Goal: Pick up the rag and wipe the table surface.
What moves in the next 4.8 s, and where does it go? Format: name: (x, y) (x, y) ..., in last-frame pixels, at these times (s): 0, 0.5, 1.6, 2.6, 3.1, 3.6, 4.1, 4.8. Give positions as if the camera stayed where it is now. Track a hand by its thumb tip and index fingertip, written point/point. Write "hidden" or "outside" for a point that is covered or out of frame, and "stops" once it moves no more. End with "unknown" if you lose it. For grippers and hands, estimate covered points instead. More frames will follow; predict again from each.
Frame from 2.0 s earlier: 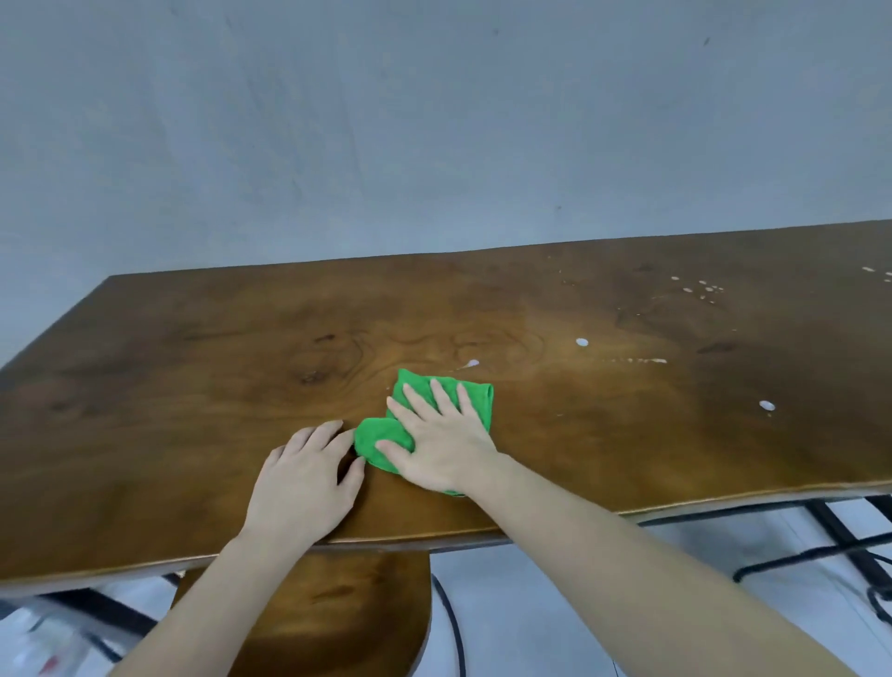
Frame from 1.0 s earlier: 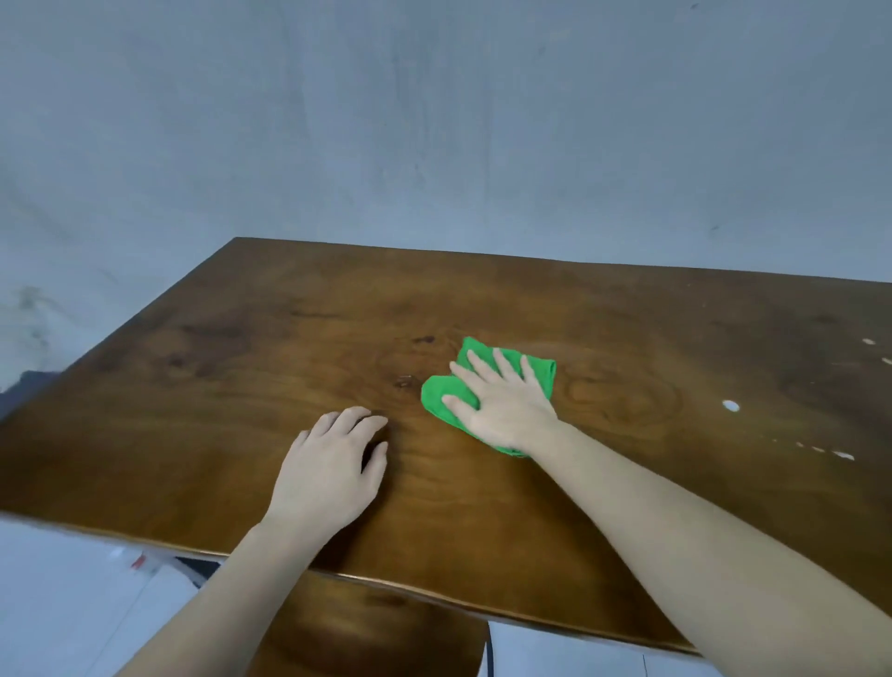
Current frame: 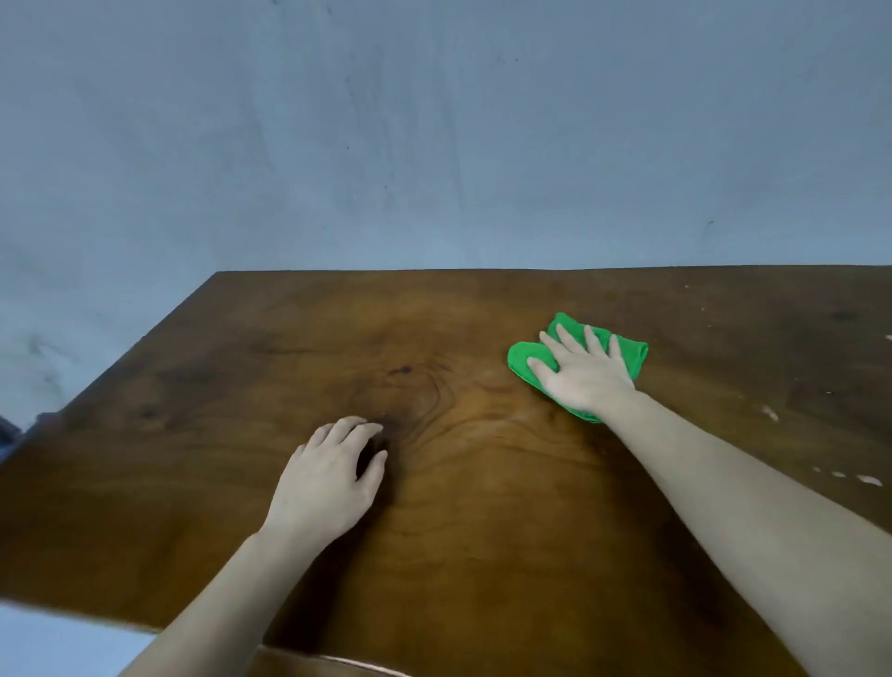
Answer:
green rag: (578, 363) (431, 422) (413, 385) (701, 305) (516, 296) (562, 288) (522, 297) (583, 461)
left hand: (384, 450)/(382, 424) (379, 431)/(379, 420) (357, 408)/(355, 407) (513, 346)/(509, 328) (467, 348)/(468, 344) (482, 346)/(481, 345) (429, 388)/(432, 382) (474, 434)/(476, 415)
right hand: (531, 356)/(543, 332) (392, 447)/(383, 405) (382, 407)/(368, 385) (658, 286)/(678, 278) (477, 296)/(479, 278) (535, 286)/(533, 272) (480, 293)/(488, 278) (551, 490)/(534, 441)

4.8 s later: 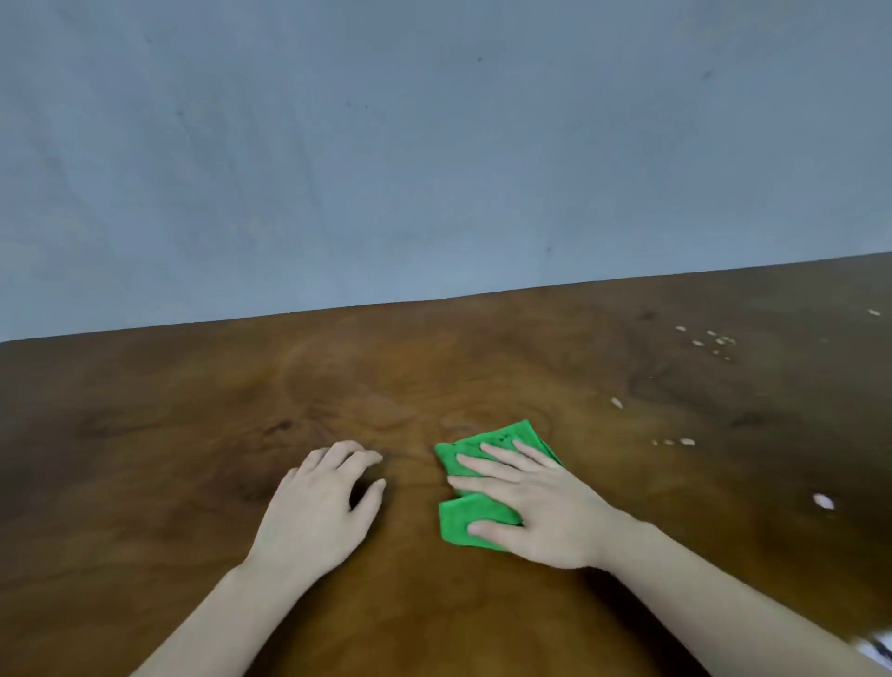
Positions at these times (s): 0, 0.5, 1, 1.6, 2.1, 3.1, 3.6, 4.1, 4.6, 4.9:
green rag: (495, 484) (736, 472) (655, 414) (607, 476) (535, 548) (600, 364) (533, 377) (666, 316) (492, 325) (546, 306)
left hand: (384, 479)/(384, 458) (544, 507)/(540, 471) (552, 466)/(539, 453) (510, 512)/(502, 493) (463, 516)/(461, 497) (512, 423)/(504, 406) (510, 404)/(501, 389) (527, 370)/(518, 358) (525, 370)/(515, 362) (524, 372)/(512, 368)
right hand: (469, 521)/(446, 474) (673, 458)/(673, 421) (629, 430)/(607, 392) (582, 502)/(562, 450) (524, 599)/(486, 530) (564, 373)/(557, 347) (520, 395)/(497, 368) (646, 308)/(654, 299) (478, 334)/(464, 319) (533, 312)/(520, 296)

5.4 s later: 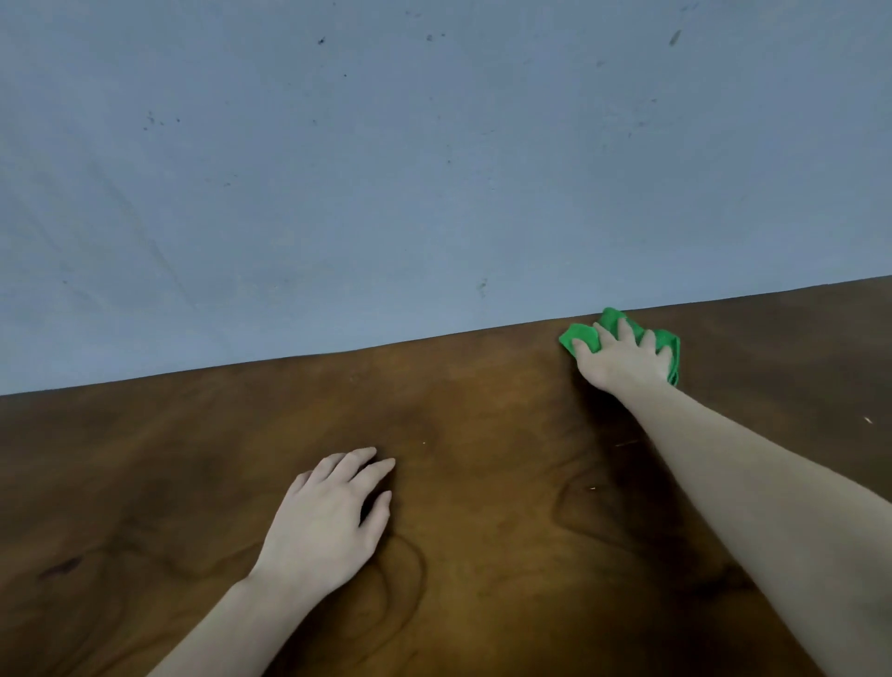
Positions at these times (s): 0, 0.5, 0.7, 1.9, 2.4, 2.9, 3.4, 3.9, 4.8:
green rag: (623, 350) (435, 526) (582, 531) outside outside outside outside outside outside
left hand: (391, 488)/(394, 455) (348, 591)/(359, 539) (363, 655)/(377, 579) outside outside outside outside outside outside
right hand: (576, 341)/(597, 326) (403, 572)/(390, 516) (551, 562)/(539, 499) outside outside outside outside outside outside

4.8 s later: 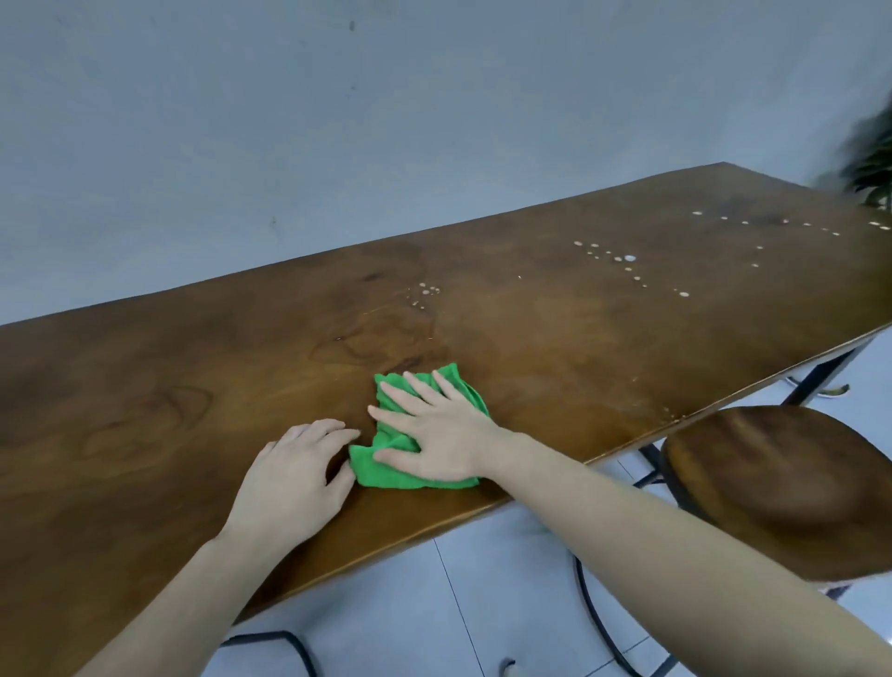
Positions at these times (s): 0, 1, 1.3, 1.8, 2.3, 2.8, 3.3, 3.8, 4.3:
green rag: (422, 430) (397, 372) (424, 419) (441, 287) (365, 300) (450, 292) (386, 263) (387, 307) (390, 306)
left hand: (354, 459)/(360, 428) (315, 440)/(319, 409) (317, 440)/(319, 409) (344, 378)/(347, 362) (335, 376)/(340, 363) (342, 342)/(343, 330) (349, 327)/(350, 319) (335, 335)/(338, 330) (365, 335)/(367, 309)
right hand: (377, 451)/(371, 404) (361, 382)/(353, 351) (389, 462)/(369, 401) (410, 296)/(408, 275) (336, 315)/(326, 295) (430, 303)/(414, 291) (351, 268)/(354, 252) (382, 341)/(348, 313) (409, 325)/(395, 320)

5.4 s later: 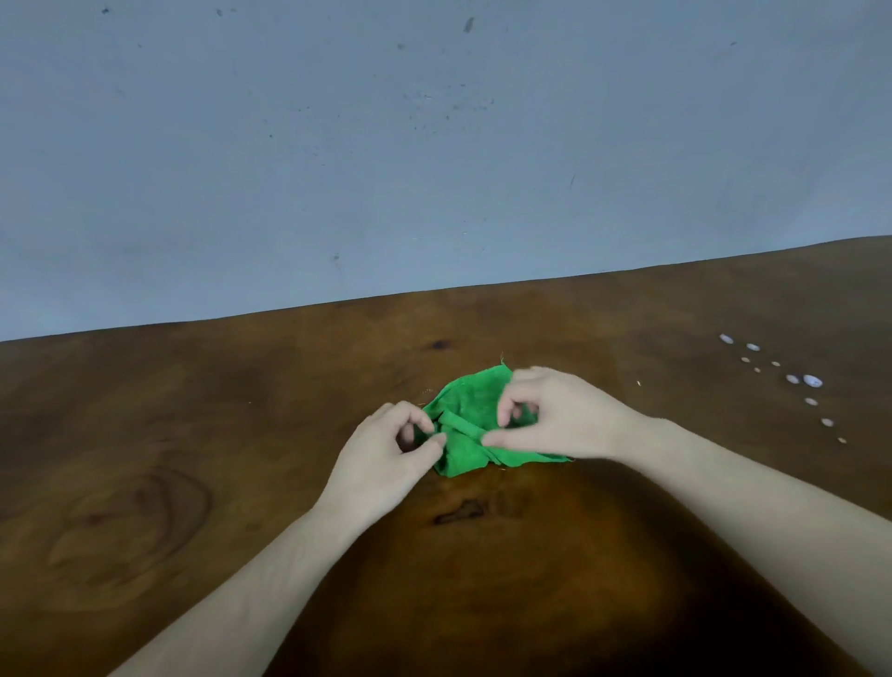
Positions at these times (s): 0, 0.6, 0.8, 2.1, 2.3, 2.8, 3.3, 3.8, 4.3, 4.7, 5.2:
green rag: (484, 422) (495, 450) (495, 455) (492, 359) (390, 446) (523, 332) (550, 348) (555, 318) (591, 310) (580, 305) (649, 291)
left hand: (444, 434)/(437, 435) (467, 433)/(464, 431) (469, 437)/(473, 430) (344, 462)/(351, 452) (318, 468)/(324, 456) (319, 472)/(327, 467) (401, 441)/(406, 439) (415, 431)/(421, 429) (426, 419)/(432, 419) (436, 419)/(443, 418) (495, 399)/(496, 400)
right hand: (486, 441)/(501, 428) (527, 415)/(507, 420) (518, 419)/(503, 418) (454, 365)/(459, 345) (369, 487)/(349, 455) (490, 342)/(498, 327) (529, 360)/(528, 340) (530, 313)/(532, 306) (578, 317)/(566, 305) (543, 310)/(536, 293) (632, 300)/(619, 289)

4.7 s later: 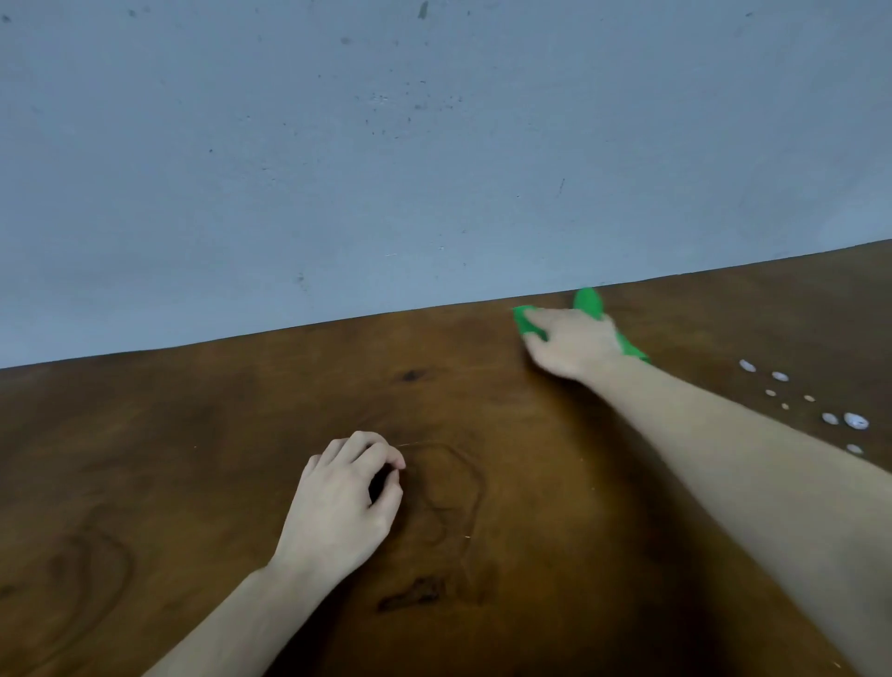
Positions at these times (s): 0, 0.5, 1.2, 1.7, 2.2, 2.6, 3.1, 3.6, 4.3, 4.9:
green rag: (574, 327) (656, 308) (622, 291) (666, 320) (634, 585) (729, 593) (620, 351) (631, 644) outside outside
left hand: (396, 471)/(405, 469) (465, 446)/(469, 445) (490, 428)/(491, 420) (489, 428)/(493, 419) (495, 528)/(501, 520) (536, 620)/(539, 591) (497, 578)/(498, 554) outside outside outside
right hand: (531, 333)/(526, 312) (636, 319)/(622, 305) (591, 294)/(570, 283) (624, 317)/(610, 300) (623, 647)/(558, 606) (735, 634)/(669, 586) (590, 361)/(570, 337) outside/(539, 670) outside outside

